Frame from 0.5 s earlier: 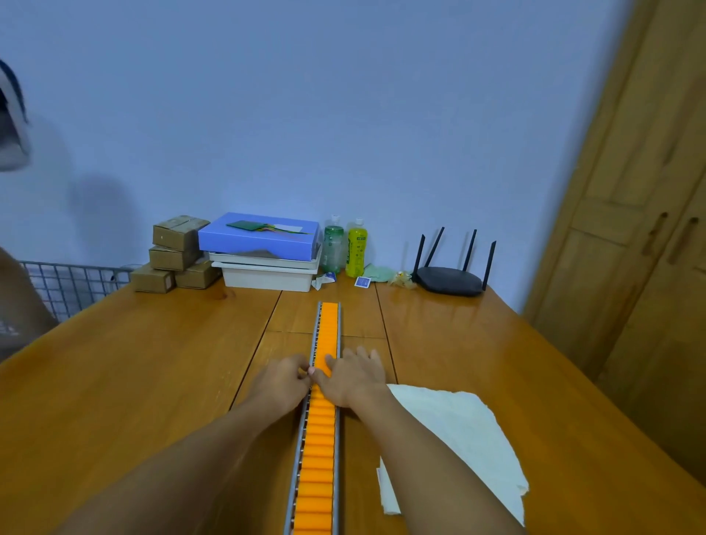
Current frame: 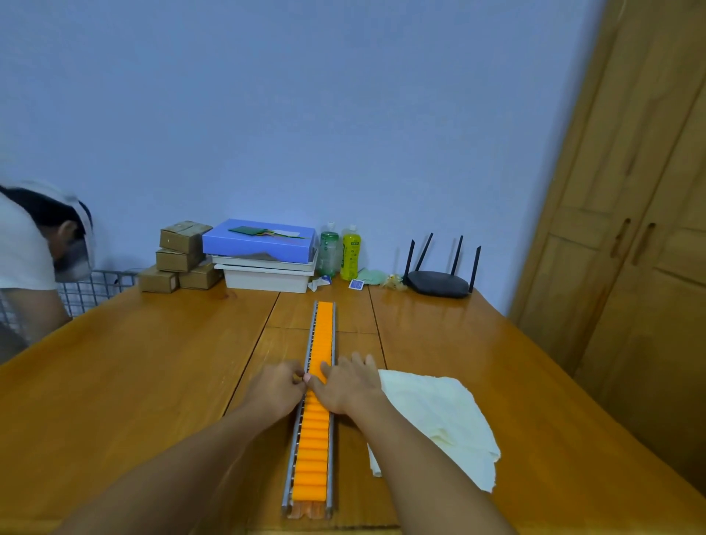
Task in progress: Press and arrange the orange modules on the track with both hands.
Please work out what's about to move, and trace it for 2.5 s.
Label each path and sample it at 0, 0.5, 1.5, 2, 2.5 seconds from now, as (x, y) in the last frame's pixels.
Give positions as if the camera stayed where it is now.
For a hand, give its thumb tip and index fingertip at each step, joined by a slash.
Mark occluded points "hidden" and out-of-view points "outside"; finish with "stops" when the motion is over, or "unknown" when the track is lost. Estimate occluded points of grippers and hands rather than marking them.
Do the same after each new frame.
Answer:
left hand: (305, 377)/(304, 374) (304, 394)/(303, 388) (300, 458)/(294, 454) (297, 504)/(291, 489) (297, 523)/(288, 510)
right hand: (309, 373)/(329, 368) (309, 393)/(328, 383) (300, 467)/(330, 450) (313, 517)/(325, 473) outside/(324, 489)

